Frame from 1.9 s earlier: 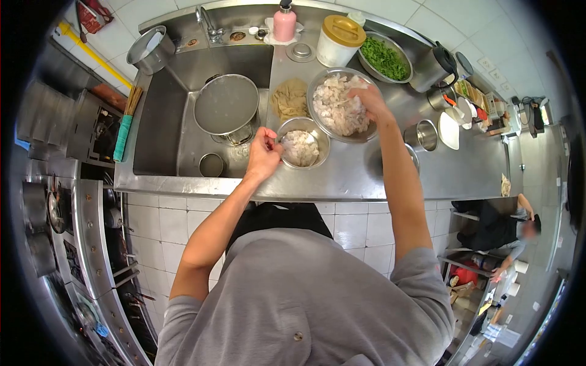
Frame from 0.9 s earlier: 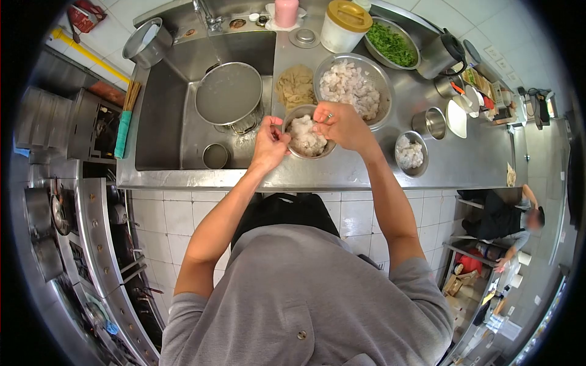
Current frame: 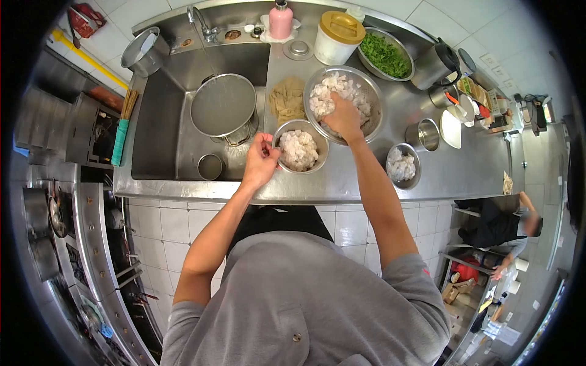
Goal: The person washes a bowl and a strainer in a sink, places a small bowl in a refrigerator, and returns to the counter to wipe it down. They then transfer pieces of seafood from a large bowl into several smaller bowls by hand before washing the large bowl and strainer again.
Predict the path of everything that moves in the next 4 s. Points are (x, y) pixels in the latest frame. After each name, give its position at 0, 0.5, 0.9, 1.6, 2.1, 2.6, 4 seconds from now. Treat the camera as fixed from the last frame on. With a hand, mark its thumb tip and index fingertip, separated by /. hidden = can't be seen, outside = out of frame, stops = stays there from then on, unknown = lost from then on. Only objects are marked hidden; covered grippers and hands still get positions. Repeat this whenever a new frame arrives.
pale raw seafood pieces: (338, 99) (339, 103) (321, 124) (339, 105) (333, 102) (339, 109) (334, 115)
right hand: (324, 117)/(331, 99) (341, 99)/(345, 87) (317, 124)/(316, 109) (305, 154)/(305, 147) (319, 115)/(322, 94) (342, 110)/(341, 101) (332, 111)/(337, 100)

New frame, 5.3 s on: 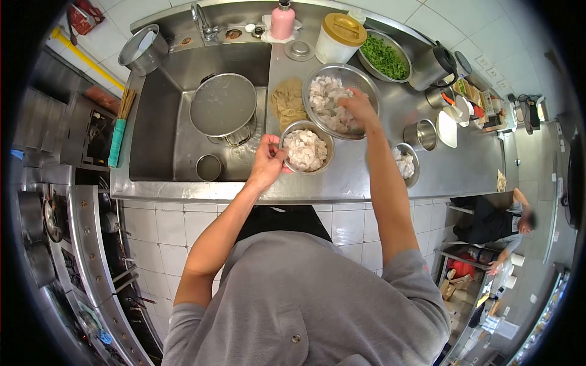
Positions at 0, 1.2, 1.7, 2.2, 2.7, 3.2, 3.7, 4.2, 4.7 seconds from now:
perforated steel strainer bowl: (342, 101) (342, 101) (342, 101) (342, 101) (342, 101) (342, 101) (342, 101) (386, 115) (404, 109)
pale raw seafood pieces: (335, 104) (309, 150) (328, 104) (333, 113) (354, 118) (314, 140) (347, 124) (347, 124) (364, 109)
left hand: (288, 149)/(281, 142) (287, 150)/(280, 143) (288, 149)/(280, 144) (287, 149)/(279, 144) (289, 150)/(281, 146) (289, 150)/(281, 146) (290, 149)/(281, 146) (325, 101)/(317, 92) (343, 84)/(342, 71)
right hand: (338, 102)/(338, 92) (310, 159)/(307, 158) (317, 105)/(319, 92) (326, 123)/(330, 112) (349, 104)/(346, 98) (317, 145)/(315, 131) (308, 154)/(305, 148) (348, 143)/(349, 139) (382, 126)/(390, 117)

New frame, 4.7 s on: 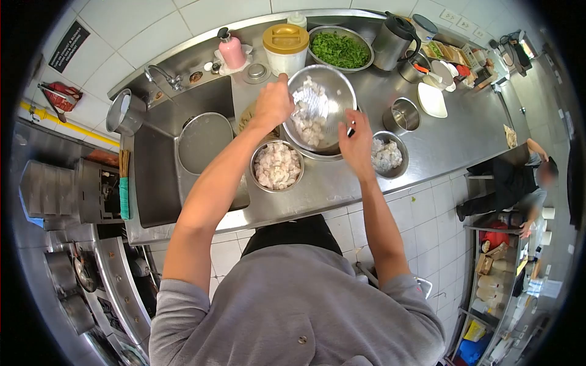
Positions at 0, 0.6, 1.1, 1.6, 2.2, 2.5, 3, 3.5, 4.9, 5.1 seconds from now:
perforated steel strainer bowl: (320, 107) (251, 88) (263, 91) (256, 102) (241, 99) (257, 100) (244, 98) (294, 101) (326, 124) (326, 124)
pale raw seafood pieces: (310, 114) (267, 106) (289, 101) (264, 120) (277, 166) stops
left hand: (286, 97)/(283, 84) (238, 101)/(239, 92) (249, 104)/(249, 93) (234, 115)/(233, 105) (222, 121)/(220, 113) (232, 123)/(228, 117) (219, 122)/(214, 118) (266, 114)/(261, 114) (273, 190)/(272, 177) (269, 173)/(268, 158)
right hand: (340, 124)/(347, 112) (263, 99)/(262, 88) (278, 105)/(294, 89) (260, 130)/(259, 118) (257, 155)/(260, 137) (257, 110)/(266, 104) (267, 163)/(267, 162) (311, 160)/(308, 155) (291, 177)/(288, 167) (293, 170)/(284, 163)

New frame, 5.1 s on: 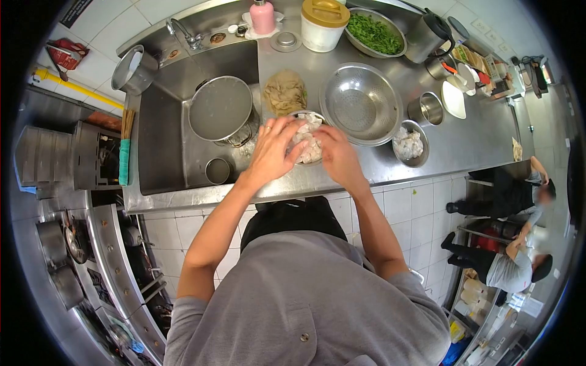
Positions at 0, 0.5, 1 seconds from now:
left hand: (303, 144)/(304, 128) (306, 125)/(308, 118) (331, 84)/(324, 75)
right hand: (327, 145)/(319, 135) (405, 161)/(418, 153) (422, 160)/(427, 160)

